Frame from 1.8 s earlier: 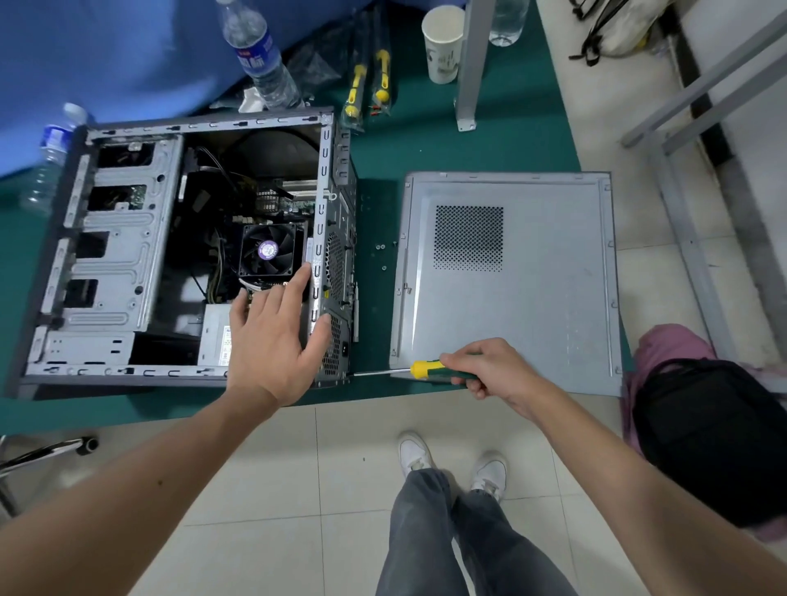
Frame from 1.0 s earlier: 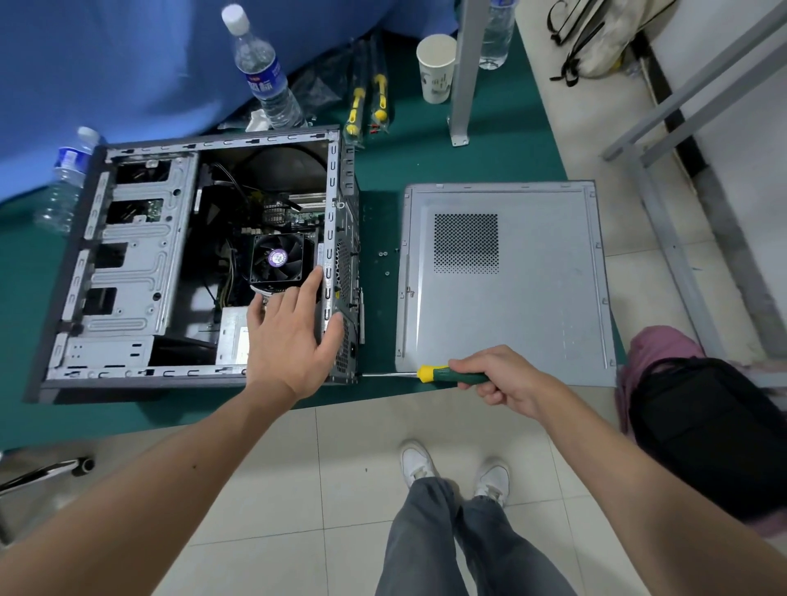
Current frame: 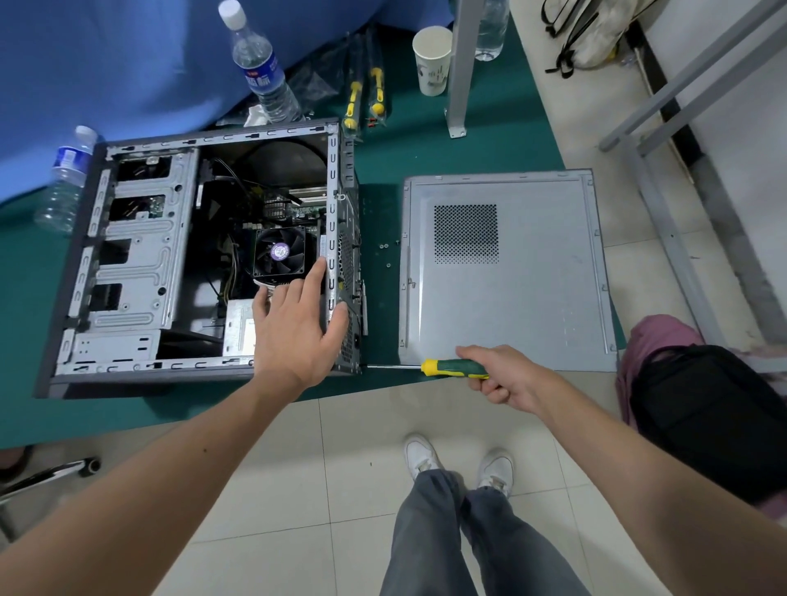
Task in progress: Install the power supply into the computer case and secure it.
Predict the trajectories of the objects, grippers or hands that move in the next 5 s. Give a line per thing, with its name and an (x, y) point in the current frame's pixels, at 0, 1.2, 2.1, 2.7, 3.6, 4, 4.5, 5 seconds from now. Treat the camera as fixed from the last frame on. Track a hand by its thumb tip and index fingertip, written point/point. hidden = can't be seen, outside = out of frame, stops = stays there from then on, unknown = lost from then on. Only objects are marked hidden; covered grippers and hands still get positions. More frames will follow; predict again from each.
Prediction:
yellow and green screwdriver: (430, 367) (409, 247) (403, 252) (411, 265) (407, 297) (397, 301) (424, 304) (425, 294)
left hand: (337, 301)/(318, 261) (334, 239)/(314, 278) (335, 240)/(313, 278) (334, 244)/(317, 220) (356, 249)/(357, 244) (348, 242)/(349, 241) (352, 247)/(354, 242) (353, 247)/(354, 242)
right hand: (455, 353)/(455, 374) (401, 267)/(405, 273) (399, 256)/(407, 265) (385, 268)/(382, 280) (382, 303)/(382, 315) (378, 304)/(377, 316) (416, 308)/(428, 310) (419, 301)/(440, 306)

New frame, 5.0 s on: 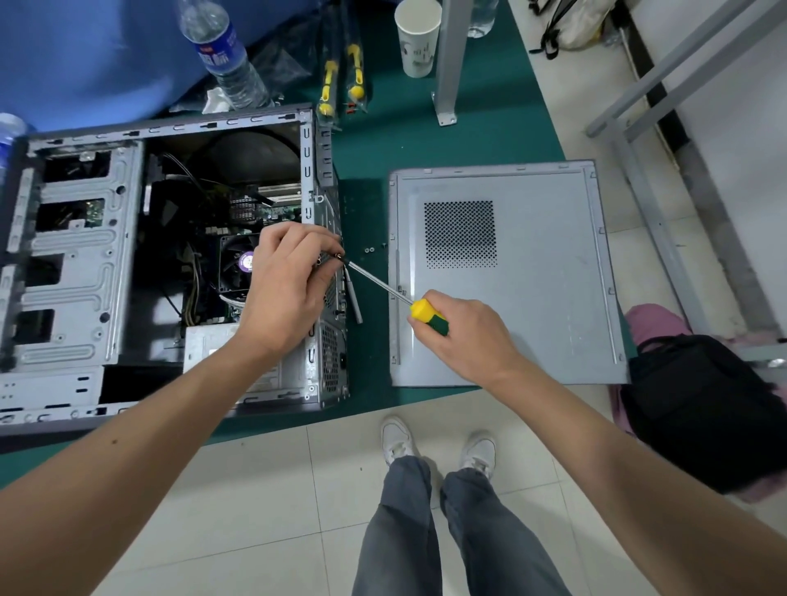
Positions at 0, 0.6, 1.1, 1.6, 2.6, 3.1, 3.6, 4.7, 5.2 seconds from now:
yellow and green screwdriver: (421, 310) (433, 305) (445, 286) (446, 320) (429, 332) (426, 335) (423, 335) (422, 326) (422, 319)
small metal screw: (343, 259) (349, 262) (353, 267) (362, 304) (359, 328) (357, 340) (354, 339) (353, 333) (354, 331)
left hand: (335, 259)/(337, 252) (337, 263)/(339, 258) (340, 267)/(342, 262) (356, 303)/(355, 304) unknown
right hand: (413, 318)/(438, 323) (425, 312)/(445, 319) (454, 292)/(464, 291) (458, 337)/(449, 335) (451, 336)/(455, 323) (443, 342)/(447, 326) (445, 325)/(455, 320) (450, 318)/(452, 316) (449, 317)/(444, 306)

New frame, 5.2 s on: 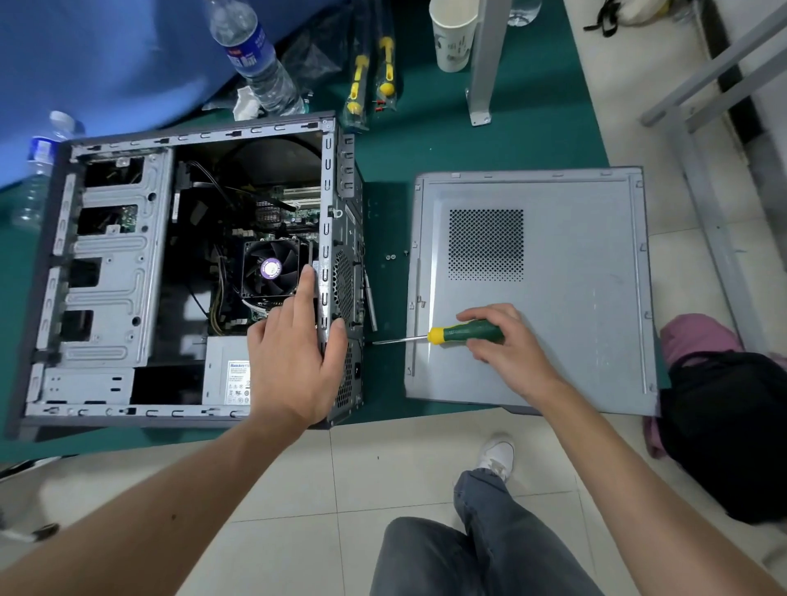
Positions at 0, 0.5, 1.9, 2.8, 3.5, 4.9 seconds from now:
right hand: (466, 334)/(461, 324) (469, 317)/(475, 334) (469, 337)/(473, 334) (466, 323)/(472, 330) (466, 328)/(470, 340) (458, 332)/(463, 337)

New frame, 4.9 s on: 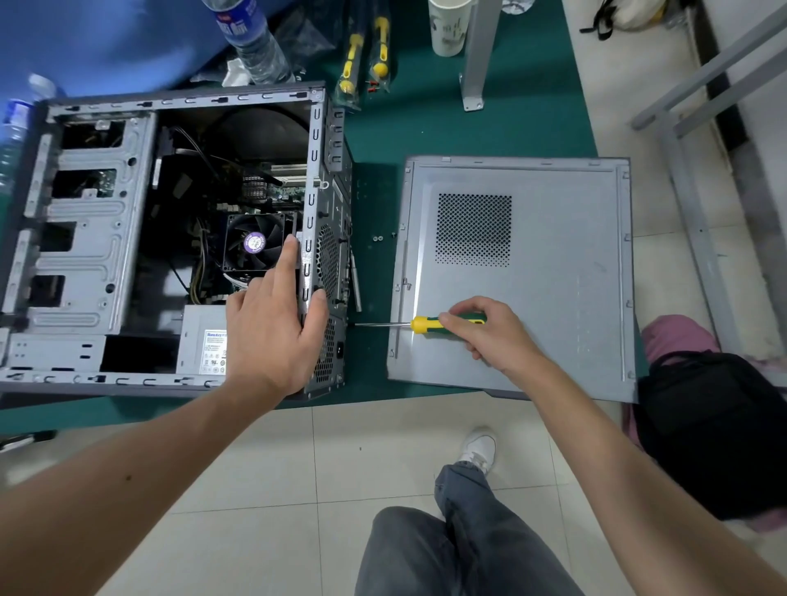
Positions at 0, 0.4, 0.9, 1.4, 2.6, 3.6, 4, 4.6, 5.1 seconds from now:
yellow and green screwdriver: (422, 324) (421, 325) (421, 326) (452, 274) (402, 209) (409, 314) (405, 324) (488, 385) (493, 387)
small metal screw: hidden hidden hidden hidden hidden hidden (373, 343) (349, 333) (333, 340)
left hand: (313, 288)/(284, 239) (314, 288)/(285, 238) (315, 288)/(285, 239) (314, 288)/(286, 239) (314, 288)/(286, 236) (346, 329)/(349, 286) (371, 357)/(378, 346) (338, 349)/(342, 333) (330, 350)/(332, 335)
right hand: (442, 313)/(448, 319) (441, 311)/(447, 320) (443, 314)/(446, 333) (475, 290)/(466, 293) (390, 226)/(392, 236) (371, 324)/(376, 352) (369, 337)/(372, 367) (479, 393)/(528, 423) (487, 392)/(534, 416)

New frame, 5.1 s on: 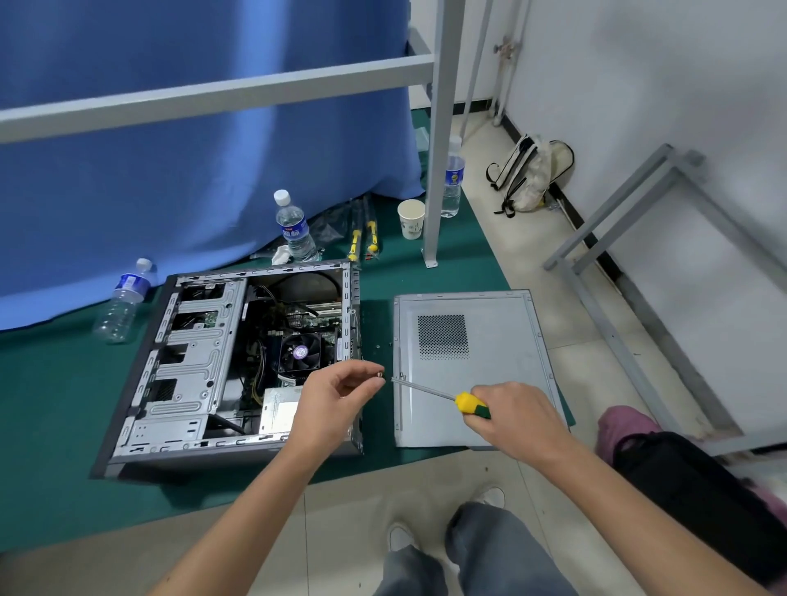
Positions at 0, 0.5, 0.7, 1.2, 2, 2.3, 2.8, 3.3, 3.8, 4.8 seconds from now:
yellow and green screwdriver: (465, 402) (462, 394) (461, 385) (453, 379) (433, 434) (426, 435) (432, 429) (446, 413) (452, 412) (465, 416)
small metal screw: (384, 375) (381, 362) (379, 357) (383, 362) (367, 429) (361, 428) (370, 418) (385, 385) (390, 385) (403, 388)
left hand: (381, 382)/(384, 370) (377, 370)/(382, 358) (375, 364)/(379, 353) (376, 361)/(380, 356) (365, 426)/(365, 424) (359, 425)/(358, 425) (374, 408)/(377, 415) (375, 387)/(380, 384) (376, 388)/(384, 384) (395, 391)/(400, 385)
right hand: (462, 405)/(489, 415) (459, 396)/(485, 408) (457, 388)/(485, 398) (459, 388)/(469, 383) (447, 445)/(440, 427) (438, 446)/(433, 428) (447, 439)/(441, 422) (462, 426)/(457, 411) (469, 424)/(461, 411) (482, 428)/(476, 414)

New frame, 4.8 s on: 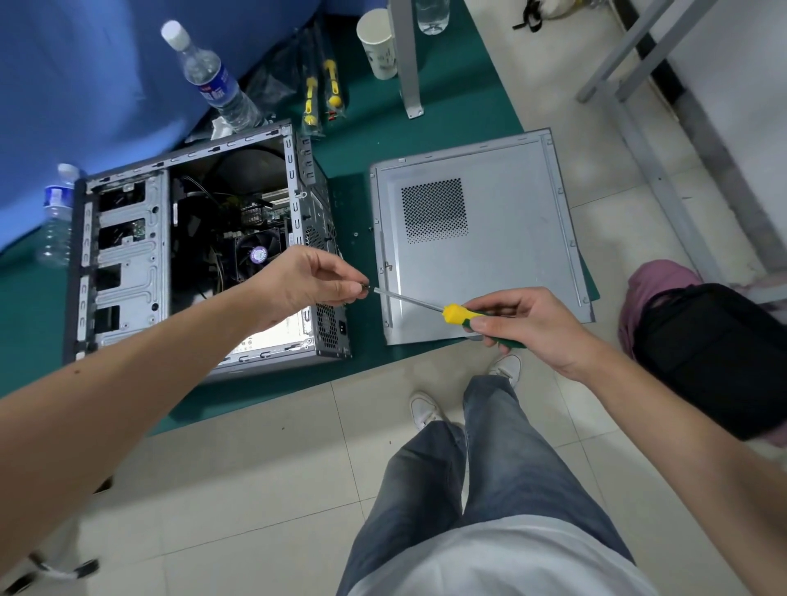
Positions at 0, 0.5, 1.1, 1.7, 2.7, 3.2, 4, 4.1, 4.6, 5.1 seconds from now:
yellow and green screwdriver: (451, 313) (440, 316) (413, 325) (404, 332) (403, 327) (404, 327) (403, 329) (403, 328) (404, 329) (390, 337)
small metal screw: (369, 289) (358, 312) (334, 329) (328, 339) (324, 336) (324, 336) (325, 337) (324, 336) (330, 337) (324, 333)
left hand: (358, 294)/(365, 286) (352, 315)/(358, 311) (330, 328)/(330, 326) (327, 328)/(326, 333) (290, 302)/(285, 285) (290, 304)/(286, 287) (311, 330)/(314, 308) (322, 343)/(325, 332) (328, 336)/(325, 334) (293, 305)/(286, 268)
right hand: (473, 326)/(465, 310) (460, 329)/(453, 307) (431, 328)/(423, 314) (422, 333)/(413, 320) (430, 329)/(422, 319) (426, 315)/(423, 315) (433, 326)/(426, 318) (431, 323)/(425, 317) (429, 330)/(426, 317) (412, 336)/(414, 334)

